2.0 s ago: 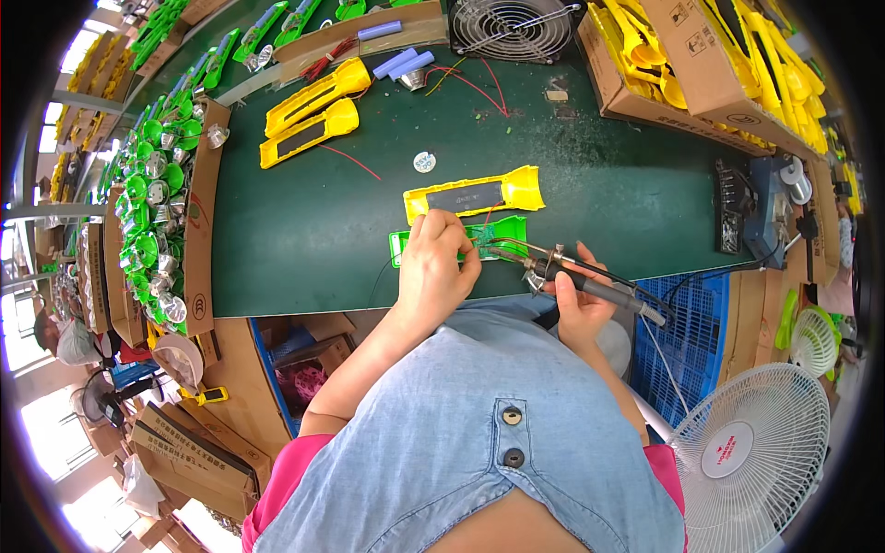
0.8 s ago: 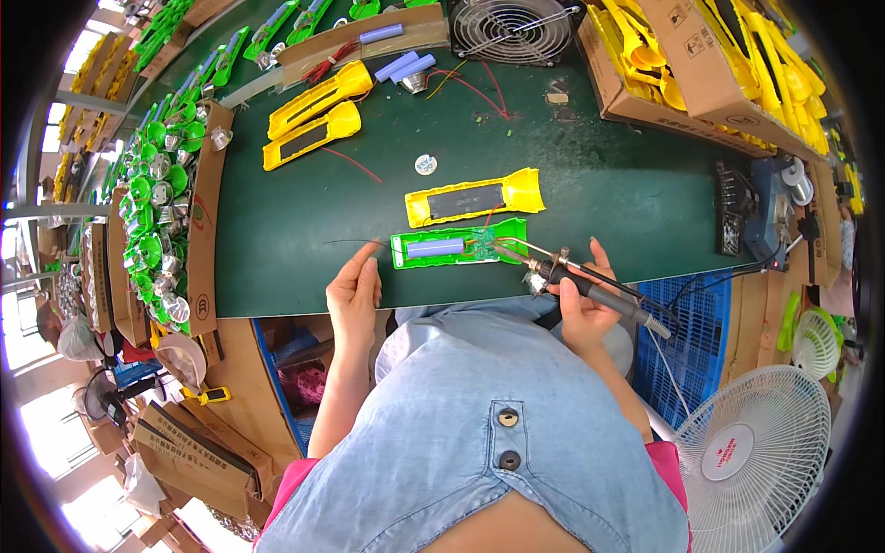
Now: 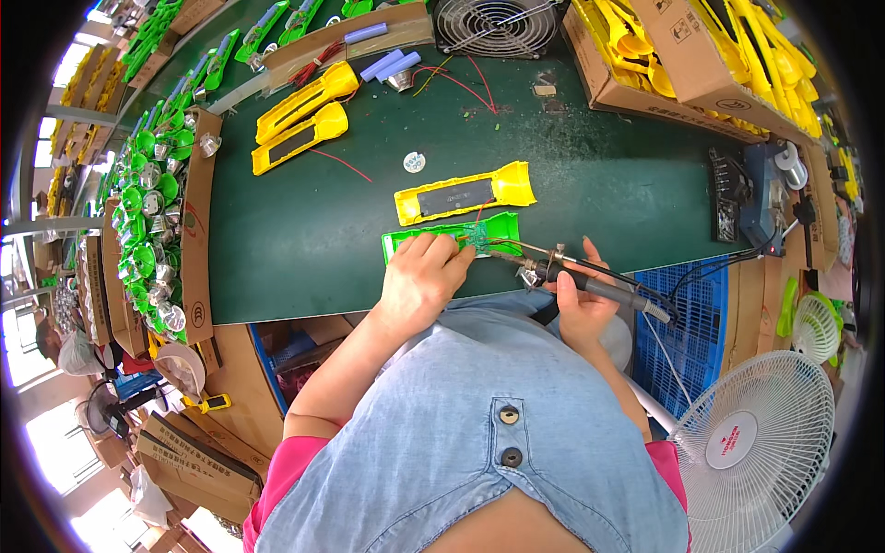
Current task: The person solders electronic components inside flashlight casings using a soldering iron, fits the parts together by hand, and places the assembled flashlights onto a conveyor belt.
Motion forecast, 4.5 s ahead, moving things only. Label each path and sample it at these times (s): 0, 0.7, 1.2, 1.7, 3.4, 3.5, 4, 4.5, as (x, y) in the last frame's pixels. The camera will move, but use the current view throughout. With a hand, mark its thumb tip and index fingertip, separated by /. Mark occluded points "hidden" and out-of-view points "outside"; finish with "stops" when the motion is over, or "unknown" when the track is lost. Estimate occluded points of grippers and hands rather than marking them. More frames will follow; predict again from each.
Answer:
soldering iron: (590, 283) (591, 281) (632, 252) (652, 231) (737, 241) (760, 222) (784, 69) (810, 147)
yellow casing half with solar panel: (463, 195) (463, 195) (464, 193) (463, 209) outside stops
green casing half with battery and reflector: (454, 238) (453, 237) (454, 241) (472, 231) outside stops
green casing half with battery and reflector: hidden hidden hidden hidden (379, 196) (391, 217) (454, 244) (444, 254)
yellow casing half with solar panel: hidden hidden hidden hidden hidden hidden (745, 27) (762, 78)
left hand: (459, 265)/(472, 251) (459, 265)/(471, 254) (406, 200)/(409, 173) (434, 257)/(417, 243) (372, 203)/(386, 166) (392, 232)/(404, 199) (456, 239)/(453, 222) (481, 246)/(485, 236)
right hand: (559, 276)/(568, 262) (557, 274)/(564, 261) (617, 245)/(626, 230) (645, 221)/(651, 210) (705, 202)/(725, 196) (736, 175)/(760, 171) (746, 53)/(757, 22) (768, 132)/(785, 106)

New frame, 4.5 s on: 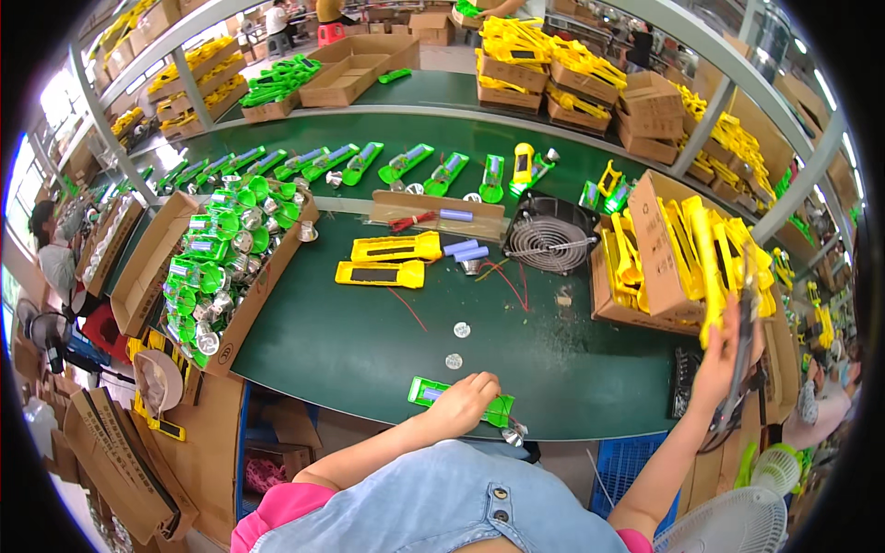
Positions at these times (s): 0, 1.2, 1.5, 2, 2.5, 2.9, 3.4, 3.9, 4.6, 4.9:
soldering iron: (744, 325) (548, 390) (552, 390) (564, 386) (579, 392) (583, 393) (584, 398) (577, 404) (557, 407) (559, 400)
yellow casing half with solar panel: (714, 288) (496, 389) (498, 386) (512, 391) (501, 392) (501, 391) (502, 394) (498, 401) (498, 386) (500, 388)
left hand: (490, 402)/(496, 395) (460, 379)/(462, 378) (464, 378)/(464, 378) (467, 376)/(465, 373) (256, 160)/(248, 124) (327, 150)/(338, 127) (445, 135)/(468, 105) (486, 179)/(489, 170) (465, 390)/(467, 361) (472, 380)/(476, 374)
right hand: (713, 325)/(728, 303) (534, 387)/(535, 383) (538, 385)/(541, 382) (562, 380)/(560, 376) (569, 387)/(571, 382) (566, 389)/(569, 383) (571, 391)/(572, 384) (565, 401)/(568, 392) (542, 407)/(552, 394) (545, 400)/(550, 390)

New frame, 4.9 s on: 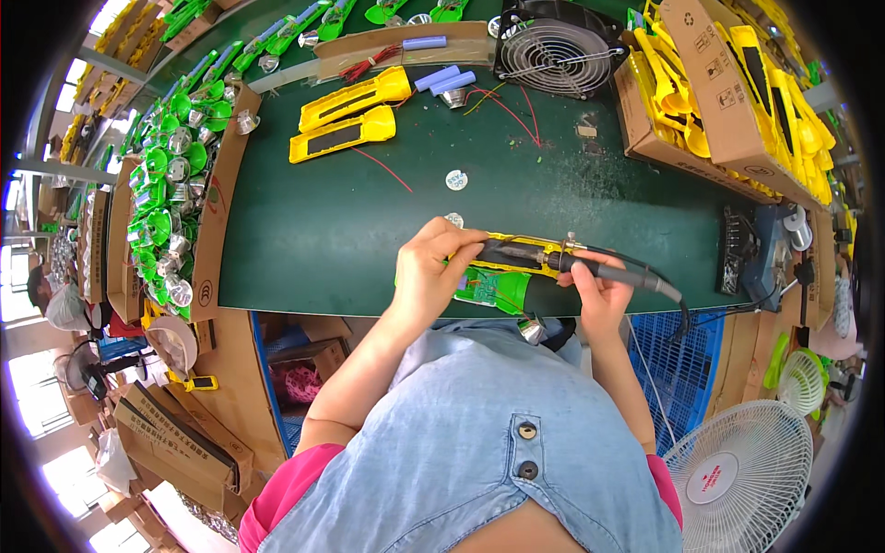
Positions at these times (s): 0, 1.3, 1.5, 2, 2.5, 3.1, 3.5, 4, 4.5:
soldering iron: (592, 267) (605, 268) (600, 286) (590, 277) (585, 256) (566, 266) (614, 257) (593, 243) (609, 259)
yellow casing half with solar panel: (514, 254) (512, 252) (518, 260) (518, 261) (513, 239) (479, 244) stops
left hand: (476, 247)/(481, 239) (458, 247)/(459, 245) (466, 251)/(466, 250) (466, 259)/(465, 256) (500, 278)/(504, 261) (497, 264)/(501, 260) (485, 251)/(488, 250) stops
right hand: (573, 267)/(579, 253) (585, 260)/(592, 247) (579, 279)/(592, 262) (563, 284)/(585, 248) (560, 270)/(579, 232) (547, 277)/(557, 236) (592, 260)/(599, 247) (567, 247)/(569, 237) (583, 260)/(588, 244)

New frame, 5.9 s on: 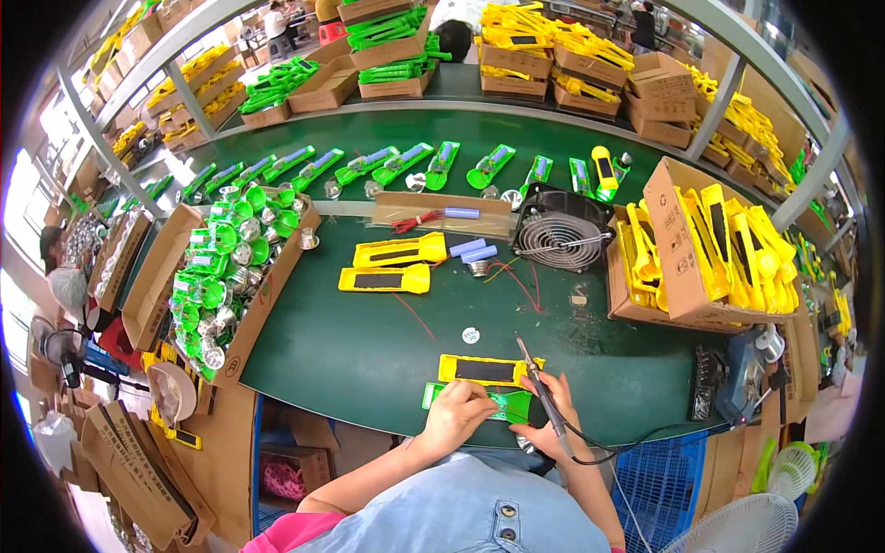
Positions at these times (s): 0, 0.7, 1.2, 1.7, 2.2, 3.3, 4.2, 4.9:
soldering iron: (548, 402) (577, 439) (568, 447) (566, 442) (576, 443) (578, 439) (574, 445) (568, 445)
left hand: (492, 411)/(495, 405) (479, 405)/(477, 402) (479, 415)/(477, 413) (479, 411)/(477, 409) (479, 410)/(478, 407) (460, 412)/(482, 388) (478, 416)/(485, 412) (479, 417)/(484, 415)
right hand: (515, 426)/(539, 377) (561, 434)/(573, 424) (548, 442)/(560, 430) (547, 437)/(556, 426) (560, 437)/(569, 427) (558, 433)/(568, 421) (553, 439)/(562, 427) (550, 439)/(558, 429)

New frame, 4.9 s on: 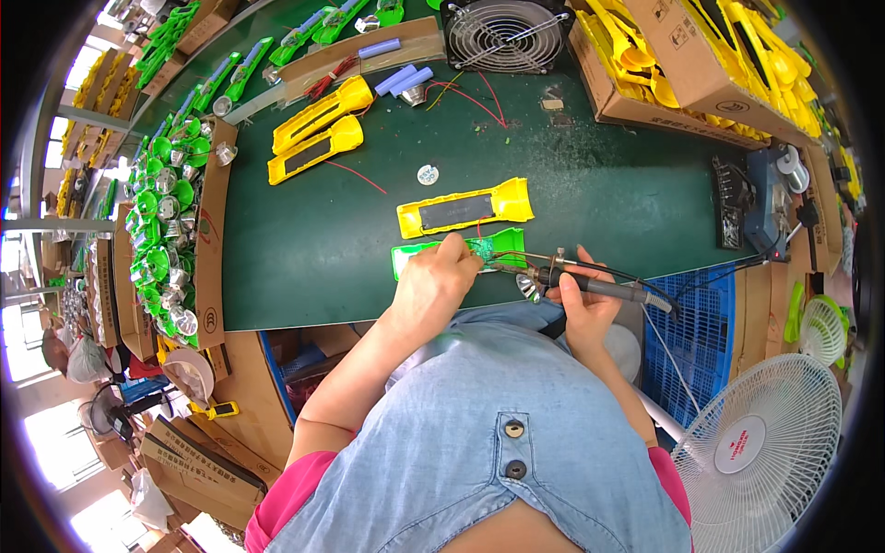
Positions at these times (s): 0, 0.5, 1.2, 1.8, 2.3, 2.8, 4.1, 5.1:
soldering iron: (588, 283) (626, 262) (655, 244) (644, 260) (646, 267) (642, 271) (649, 258) (658, 238)
green casing half with battery and reflector: (460, 254) (454, 249) (469, 254) outside outside outside stops
yellow casing half with solar panel: (465, 209) (465, 209) (456, 230) outside outside outside stops
pair of green casing halves with batteries: hidden (333, 21) (333, 21) (333, 21) (333, 21) (333, 21) (341, 10) (119, 213)
left hand: (472, 269)/(476, 264) (470, 268)/(477, 257) (439, 273)/(420, 254) outside outside (550, 4)/outside (339, 44)/(318, 7) (115, 197)/(120, 205)
right hand: (564, 278)/(570, 264) (608, 256)/(617, 243) (648, 229)/(655, 218) (633, 236)/(641, 230) (638, 252)/(649, 248) (635, 254)/(644, 248) (643, 242)/(652, 228) (650, 226)/(659, 210)

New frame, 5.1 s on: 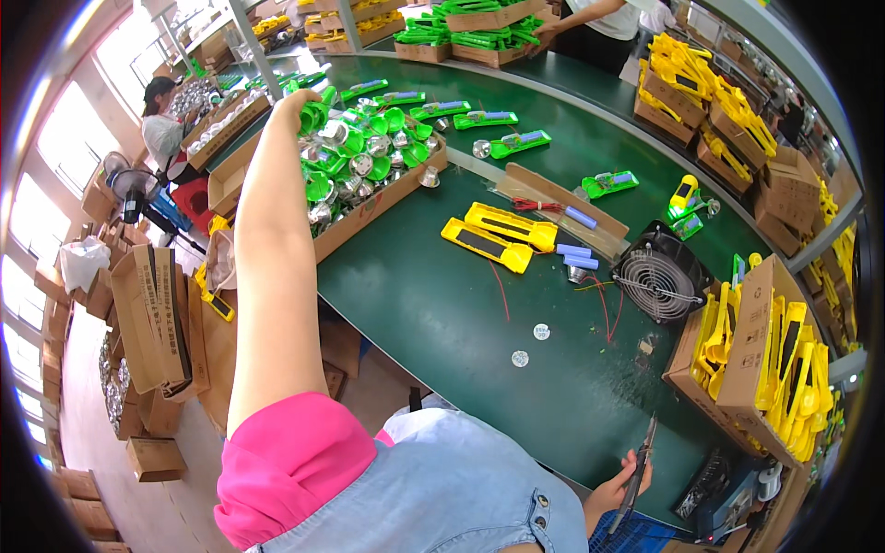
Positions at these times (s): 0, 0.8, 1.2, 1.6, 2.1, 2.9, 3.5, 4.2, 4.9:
soldering iron: (636, 477) (637, 482) (654, 502) (686, 536) hidden hidden (597, 442) (591, 432) (582, 451)
pair of green casing halves with batteries: (317, 108) (342, 115) (357, 117) hidden hidden hidden hidden hidden hidden
green casing half with battery and reflector: (484, 119) (484, 119) (484, 119) (484, 119) (508, 118) (497, 195) (532, 379) (512, 380) (511, 391)
yellow casing half with solar panel: hidden hidden hidden hidden hidden (832, 386) (579, 382) (572, 380) (550, 388)
left hand: (325, 95)/(319, 102) (337, 86)/(331, 107) (401, 55)/(392, 56) (468, 124)/(464, 122) (514, 121)/(507, 113) (475, 155)/(469, 135) (490, 363)/(491, 358) (537, 397)/(536, 392) (532, 350)/(538, 346)
right hand: (637, 466)/(652, 460) (640, 469)/(653, 465) (658, 489)/(665, 484) (680, 542)/(680, 536) unknown

